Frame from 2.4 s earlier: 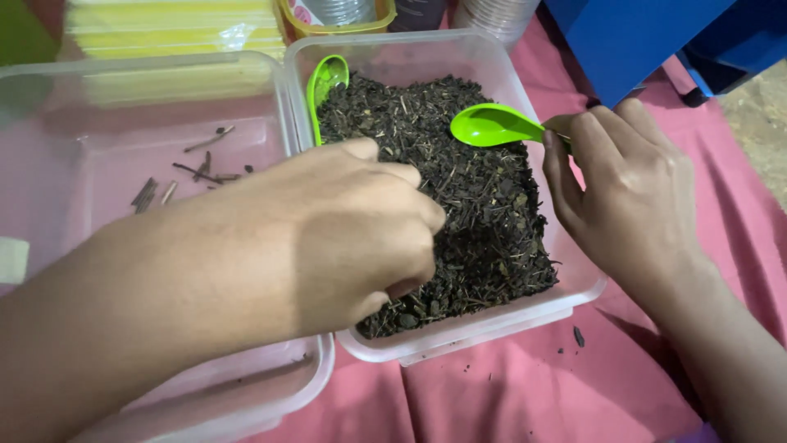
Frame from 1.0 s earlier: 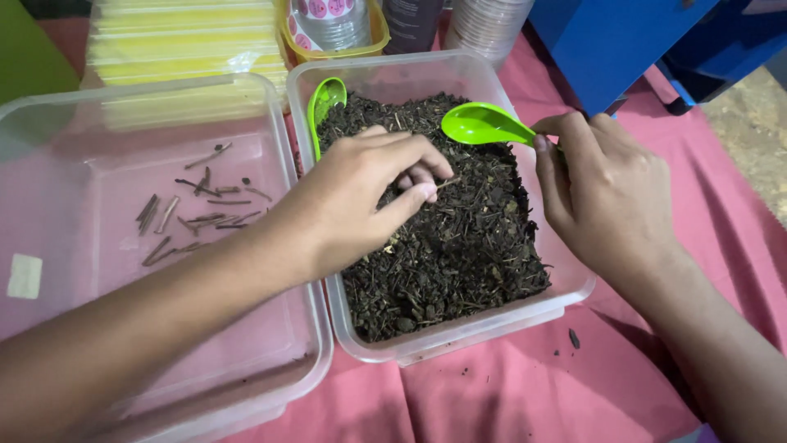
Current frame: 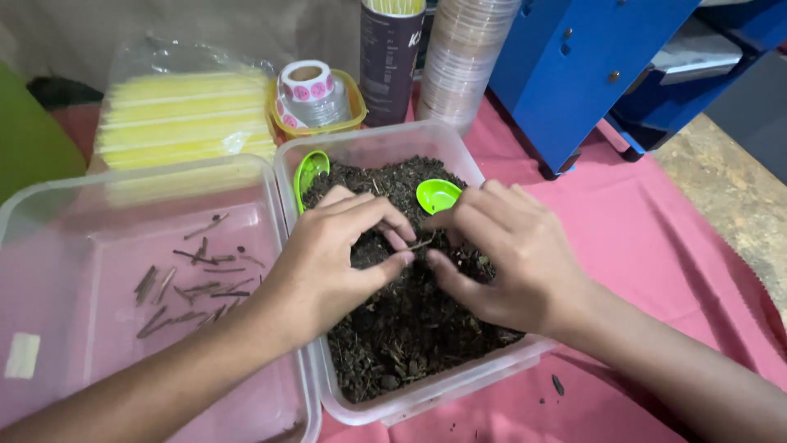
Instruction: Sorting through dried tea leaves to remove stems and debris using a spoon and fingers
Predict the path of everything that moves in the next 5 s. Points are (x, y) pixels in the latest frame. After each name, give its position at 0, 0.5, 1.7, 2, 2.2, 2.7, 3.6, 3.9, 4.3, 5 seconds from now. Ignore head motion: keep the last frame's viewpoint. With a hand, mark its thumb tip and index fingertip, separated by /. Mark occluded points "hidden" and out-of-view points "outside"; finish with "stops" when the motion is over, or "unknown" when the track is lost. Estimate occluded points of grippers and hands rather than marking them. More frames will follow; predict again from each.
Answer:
thin brown tea stem: (417, 246) (423, 247) (429, 244) (428, 244) (429, 245) (429, 245) (428, 254) (426, 251) (426, 253) (434, 255)
left hand: (409, 258)/(408, 245) (414, 256)/(415, 250) (415, 248)/(412, 249) (414, 253)/(412, 250) (416, 254)/(409, 253) (416, 251)/(412, 252) (411, 257)/(408, 256) (414, 257)/(407, 255) (416, 260)/(410, 259) (282, 323)/(294, 341)
right hand: (426, 251)/(432, 227) (433, 248)/(437, 243) (439, 246)/(445, 243) (439, 248)/(447, 241) (438, 249)/(445, 243) (438, 252)/(458, 252) (434, 263)/(440, 255) (436, 258)/(441, 254) (436, 259)/(440, 254) (447, 253)/(450, 255)

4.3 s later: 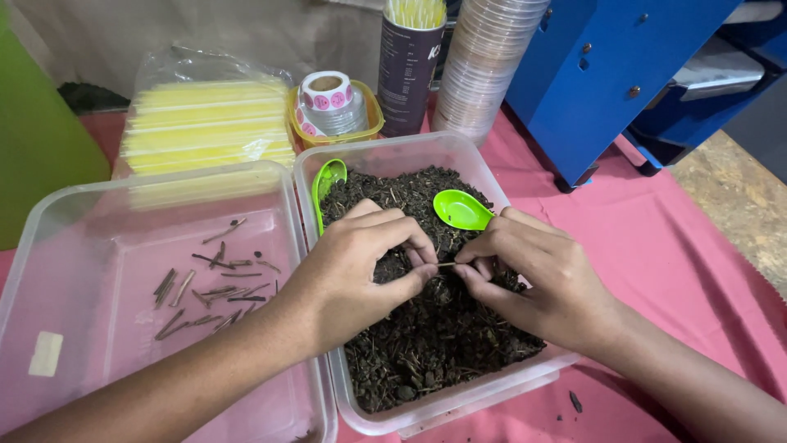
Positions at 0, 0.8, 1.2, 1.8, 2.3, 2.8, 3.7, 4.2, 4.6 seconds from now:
green plastic spoon: (471, 213) (473, 216) (483, 212) (487, 210) (479, 210) (478, 211) (473, 210) (478, 209) (471, 208)
thin brown tea stem: (445, 263) (453, 265) (459, 258) (464, 255) (460, 249) (457, 246) (456, 241) (458, 243) (455, 237)
left hand: (435, 269)/(429, 269) (313, 331)/(323, 349) unknown
right hand: (456, 270)/(460, 265) (466, 264)/(470, 266) (470, 258)/(475, 264) (476, 253)/(480, 259) (471, 251)/(476, 248) (470, 249)/(473, 245) (469, 244)/(476, 238) (474, 244)/(476, 239) (486, 233)/(479, 220)

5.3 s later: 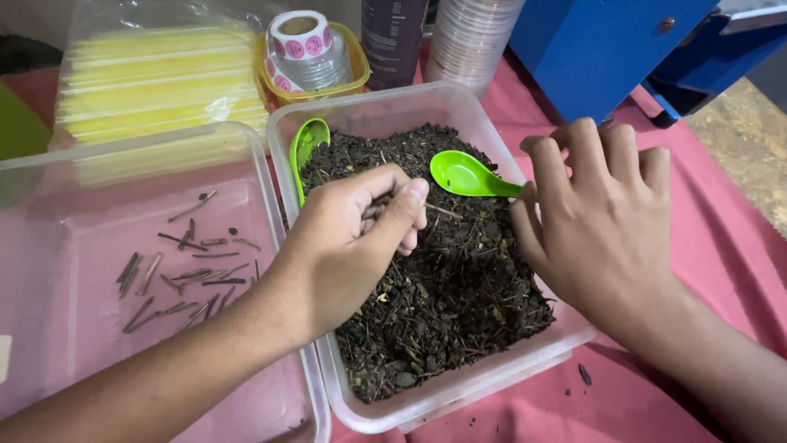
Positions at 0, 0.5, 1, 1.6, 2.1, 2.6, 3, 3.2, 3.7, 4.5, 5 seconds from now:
green plastic spoon: (484, 181) (480, 180) (480, 171) (474, 212) (471, 195) (523, 236) (477, 178) (498, 139) (475, 181) (445, 213) (450, 241)
thin brown tea stem: (438, 209) (437, 192) (435, 184) (421, 180) (401, 167) (403, 167) (406, 169) (409, 169) (411, 169) (391, 160) (389, 158)
left hand: (425, 189)/(419, 236) (419, 187)/(424, 211) (416, 189)/(417, 199) (404, 172)/(407, 202) (380, 155)/(388, 193) (384, 154)/(391, 193) (385, 155)/(392, 196) (387, 156)/(391, 198) (387, 157)/(391, 198) (368, 149)/(375, 191) (366, 148)/(374, 190)
right hand: (522, 188)/(541, 157) (520, 187)/(549, 185) (539, 185)/(530, 176) (502, 218)/(508, 219) (508, 195)/(502, 179) (557, 226)/(536, 206) (503, 181)/(501, 163) (522, 140)/(531, 139) (495, 187)/(493, 183) (488, 216)/(470, 192) (482, 247)/(464, 244)

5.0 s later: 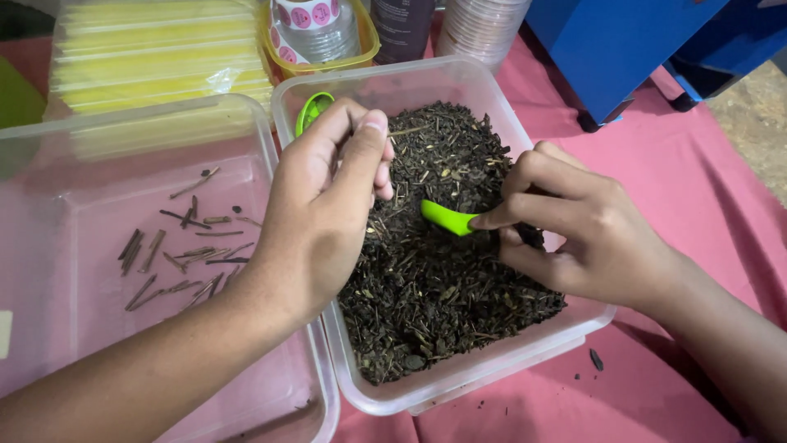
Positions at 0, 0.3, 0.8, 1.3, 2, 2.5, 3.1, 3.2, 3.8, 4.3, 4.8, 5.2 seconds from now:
green plastic spoon: (461, 223) (475, 200) (500, 137) (486, 158) (501, 196) (495, 189) (481, 247) (477, 248) (486, 242) (481, 222) (500, 183) (482, 171)
right hand: (495, 230)/(476, 226) (506, 200)/(497, 202) (528, 151)/(516, 122) (519, 178)/(522, 178) (523, 187)/(523, 214) (532, 175)/(511, 184) (537, 236)/(499, 238) (531, 237)/(493, 242) (488, 215)/(523, 196) (491, 211)/(516, 199) (516, 174)/(523, 160) (517, 182)/(502, 151)

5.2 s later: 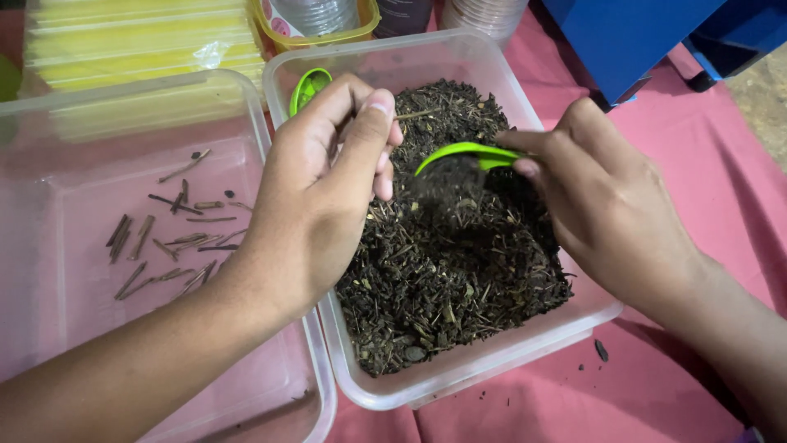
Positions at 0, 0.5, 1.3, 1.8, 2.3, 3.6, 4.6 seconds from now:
green plastic spoon: (487, 154) (494, 143) (499, 210) (485, 210) (487, 163) (512, 127) (495, 149)
right hand: (525, 166)/(509, 132) (531, 174)/(524, 134) (504, 229)/(492, 210) (500, 217)/(495, 208) (522, 160)/(531, 191) (554, 137)/(539, 165) (531, 182)/(528, 160)

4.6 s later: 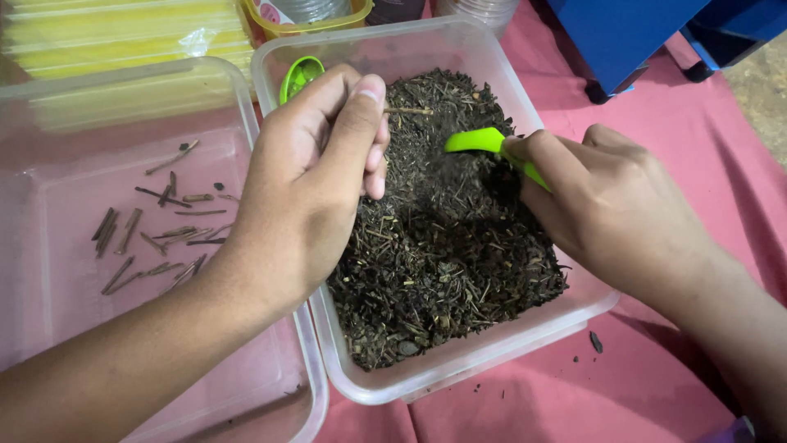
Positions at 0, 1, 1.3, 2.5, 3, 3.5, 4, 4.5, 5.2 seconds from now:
green plastic spoon: (492, 141) (498, 191) (503, 217) (503, 121) (490, 124) (503, 190) (510, 211) (499, 211) (469, 189)
right hand: (528, 175)/(525, 152) (511, 180)/(485, 173) (510, 189)/(492, 177) (546, 128)/(527, 106) (536, 145)/(509, 113) (513, 174)/(511, 187) (526, 167)/(496, 169) (553, 159)/(513, 168) (510, 190)/(505, 174)

